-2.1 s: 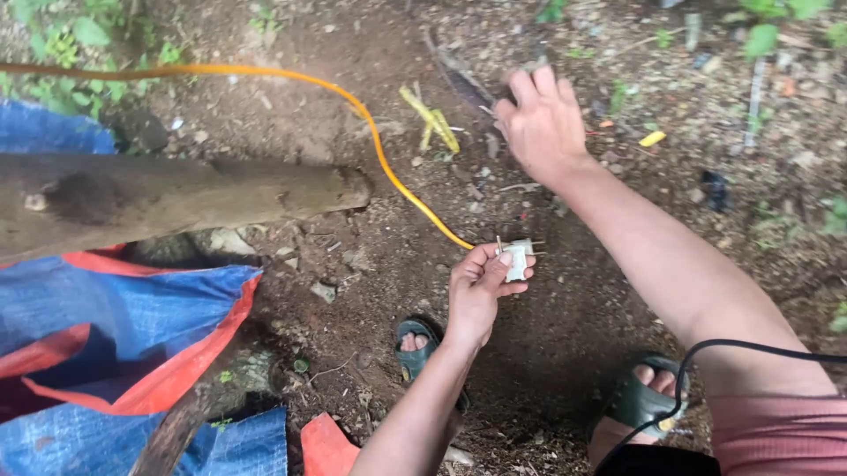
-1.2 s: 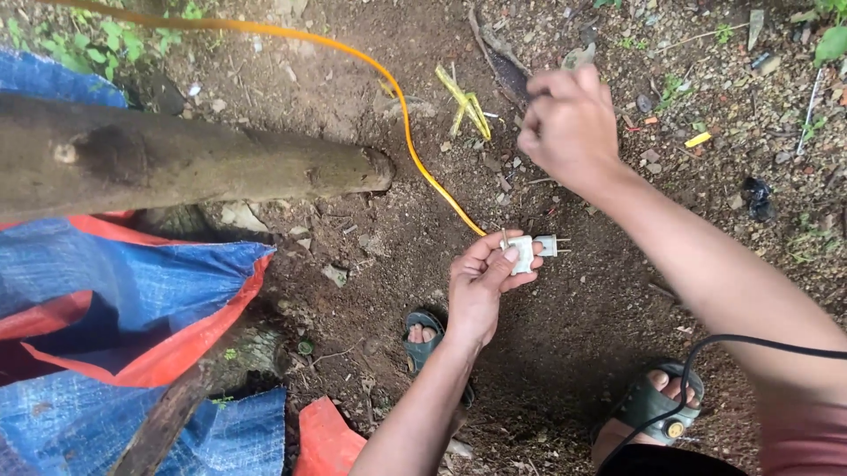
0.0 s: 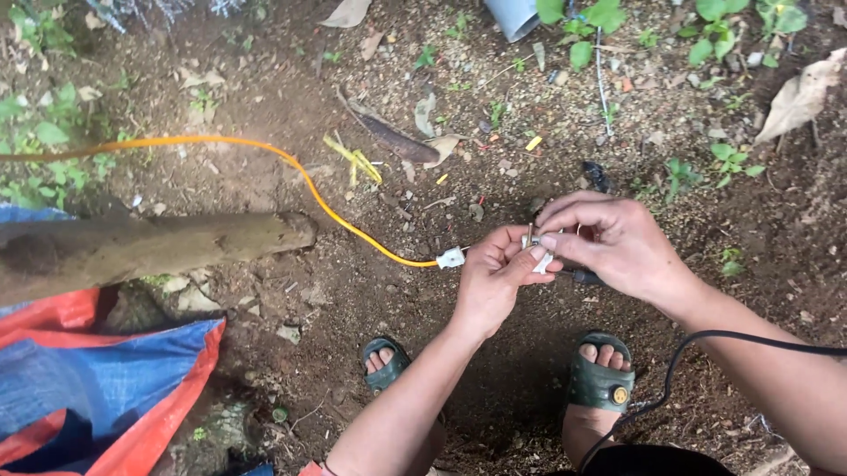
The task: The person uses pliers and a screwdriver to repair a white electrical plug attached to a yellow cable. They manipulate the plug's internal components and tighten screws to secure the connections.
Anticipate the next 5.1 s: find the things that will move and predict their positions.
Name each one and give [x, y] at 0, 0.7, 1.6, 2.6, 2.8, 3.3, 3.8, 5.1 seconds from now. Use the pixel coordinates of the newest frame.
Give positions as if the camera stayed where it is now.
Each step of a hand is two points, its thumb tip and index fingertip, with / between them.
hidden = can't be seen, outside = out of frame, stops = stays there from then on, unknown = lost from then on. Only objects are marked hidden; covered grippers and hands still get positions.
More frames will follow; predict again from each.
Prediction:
cordless white two-pin plug: [540, 255] [538, 248] [540, 248] [538, 260] [540, 265] [533, 254] [506, 246] [530, 239]
white plug cover half: hidden hidden hidden hidden hidden [552, 228] [557, 229] [535, 241]
left hand: [541, 247]/[543, 231] [541, 251]/[545, 224] [553, 257]/[550, 239] [557, 273]/[552, 263] [555, 273]/[548, 264] [539, 256]/[544, 249] [511, 237]/[507, 230] [520, 236]/[511, 226]
right hand: [549, 244]/[540, 235] [550, 232]/[542, 229] [542, 238]/[529, 227] [538, 256]/[528, 246] [535, 258]/[524, 249] [569, 234]/[557, 219] [566, 245]/[562, 221] [537, 254]/[541, 233]

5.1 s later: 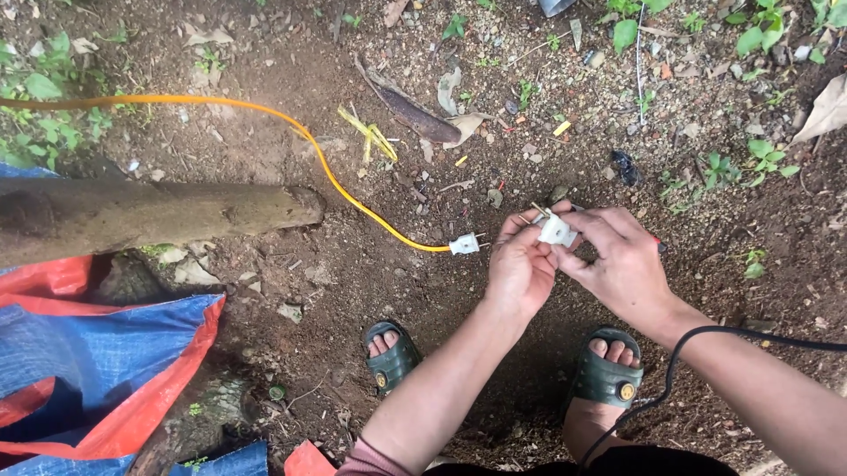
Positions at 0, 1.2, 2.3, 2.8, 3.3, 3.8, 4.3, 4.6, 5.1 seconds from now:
cordless white two-pin plug: [555, 230] [550, 227] [580, 240] [586, 244] [593, 257] [589, 254] [594, 264] [595, 262] [586, 269]
left hand: [543, 226]/[536, 215] [561, 229]/[557, 196] [585, 252]/[598, 218] [594, 259]/[607, 222] [615, 274]/[612, 229] [599, 266]/[595, 233] [608, 275]/[603, 248] [601, 267]/[598, 245] [603, 272]/[585, 261]
right hand: [561, 246]/[567, 225] [563, 246]/[568, 223] [604, 239]/[569, 237] [587, 270]/[571, 255] [601, 276]/[579, 246] [630, 271]/[621, 249] [619, 272]/[610, 260] [606, 285]/[600, 251] [600, 275]/[593, 255]

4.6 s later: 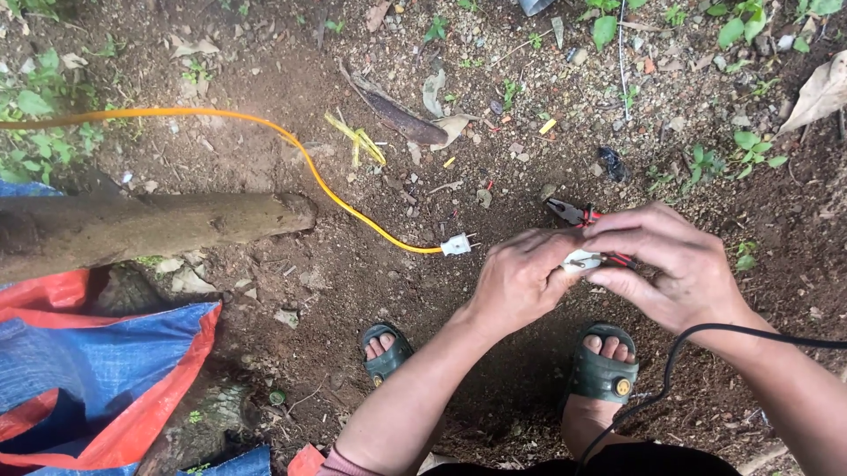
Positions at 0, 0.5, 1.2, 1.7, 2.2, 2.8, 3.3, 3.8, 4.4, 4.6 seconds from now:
cordless white two-pin plug: [581, 260] [573, 267] [573, 264] [583, 261] [580, 263] [582, 268] [581, 263] [588, 252] [583, 239] [581, 236]
left hand: [587, 265]/[584, 243] [590, 269]/[573, 259] [588, 270]/[572, 261] [586, 269]/[590, 241] [586, 273]/[573, 250] [586, 279]/[583, 258] [581, 270]/[576, 252] [583, 270]/[576, 236] stops
right hand: [593, 283]/[586, 249] [586, 273]/[579, 253] [580, 275]/[582, 258] [608, 273]/[599, 235] [591, 278]/[588, 248] [604, 283]/[597, 265] [593, 289]/[588, 249] [607, 268]/[602, 237] [601, 245]/[594, 228] [595, 255]/[588, 227]

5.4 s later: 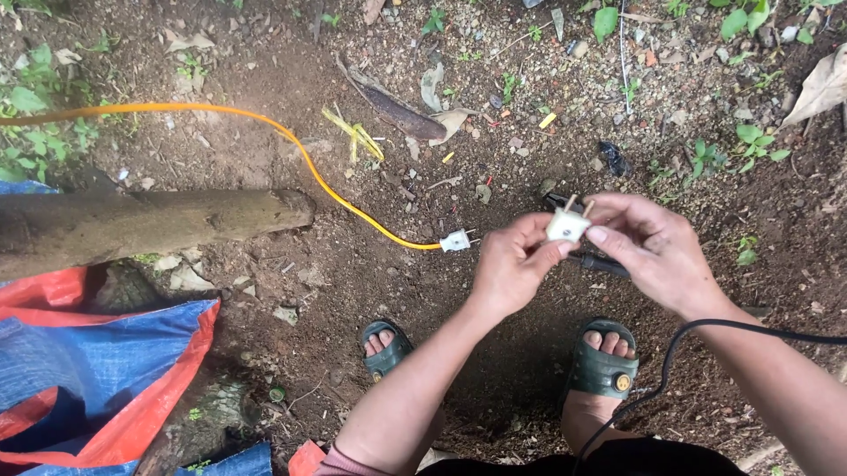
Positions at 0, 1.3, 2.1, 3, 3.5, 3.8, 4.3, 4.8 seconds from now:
cordless white two-pin plug: [568, 226] [528, 210] [526, 212] [524, 214] [524, 214] [520, 211] [524, 213] [526, 218]
black-handled screwdriver: [600, 263] [587, 241] [587, 245] [578, 246] [576, 244] [571, 241] [575, 245] [577, 250]
left hand: [570, 248]/[566, 226] [528, 225]/[521, 202] [524, 230]/[515, 204] stops
right hand: [594, 235]/[586, 209] [588, 260]/[588, 224] [587, 262]/[596, 231] [582, 267]/[600, 250] [576, 268]/[585, 227] [577, 262]/[590, 241] [588, 271]/[589, 240] [579, 267]/[595, 248]

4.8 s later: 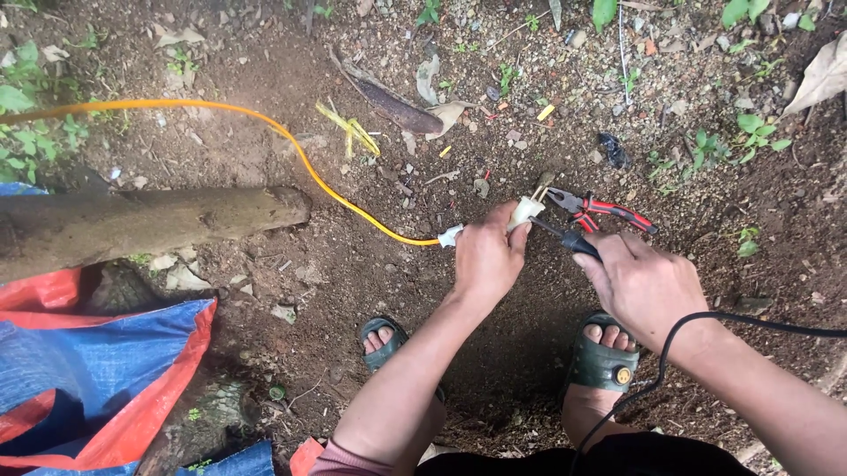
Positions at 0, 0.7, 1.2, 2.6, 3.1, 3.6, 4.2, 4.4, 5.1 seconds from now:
white plug with yellow cable: [450, 237] [450, 237] [450, 237] [447, 210] [367, 215] [315, 153] [325, 127] [319, 128] [342, 134]
cordless white two-pin plug: [525, 212] [404, 135] [392, 123] [209, 291] stops
black-handled screwdriver: [577, 243] [577, 258] [575, 258] [617, 206] [502, 182] [501, 219] [462, 213] [438, 217] [415, 231]
left hand: [520, 227]/[513, 204] [410, 154]/[406, 143] [389, 145]/[388, 133] [439, 220]/[454, 243] [365, 233]/[390, 179] [354, 175]/[345, 131] [360, 154]/[346, 131] [353, 153]/[343, 132] [376, 157]/[364, 137]
right hand: [579, 260]/[595, 241] [592, 270]/[595, 229] [589, 271]/[591, 233] [639, 241]/[611, 204] [514, 235]/[516, 159] [508, 262]/[513, 206] [475, 250]/[490, 206] [470, 279]/[482, 238] [484, 298]/[501, 240]

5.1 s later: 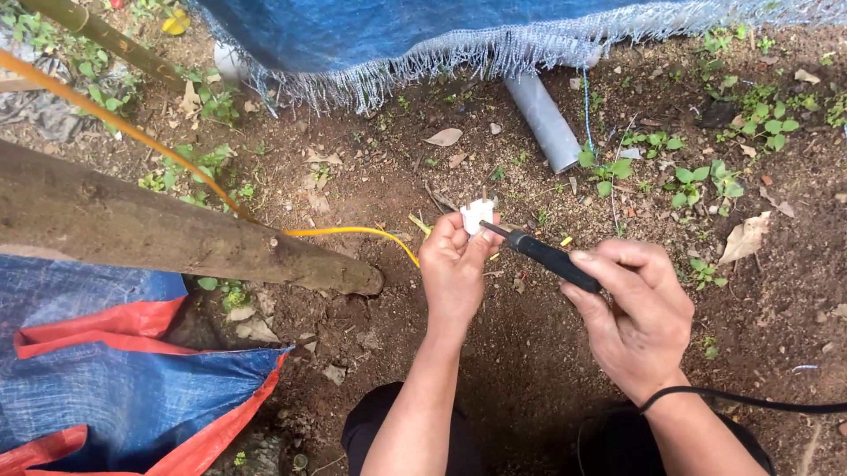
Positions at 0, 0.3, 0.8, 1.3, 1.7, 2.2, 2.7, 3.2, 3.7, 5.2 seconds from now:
white plug with yellow cable: [478, 217] [480, 216] [488, 219] [493, 220] [494, 221] [494, 220] [498, 214] [535, 194] [579, 181] [561, 202]
black-handled screwdriver: [540, 253] [537, 251] [543, 248] [542, 253] [551, 245] [550, 249] [550, 237] [581, 236] [637, 236] [598, 249]
left hand: [490, 232]/[486, 220] [492, 234]/[490, 221] [501, 235]/[498, 218] [502, 235]/[497, 218] [505, 235]/[499, 218] [506, 235]/[500, 218] [507, 230]/[502, 211] [536, 215]/[525, 194] [575, 200]/[568, 178] [557, 218]/[557, 197]
right hand: [570, 285]/[581, 256] [571, 283]/[579, 273] [567, 282]/[584, 268] [557, 295]/[587, 270] [574, 275]/[600, 259] [566, 283]/[605, 260] [592, 272]/[600, 226] [581, 256]/[591, 237] [659, 269]/[659, 241] [596, 265]/[607, 240]

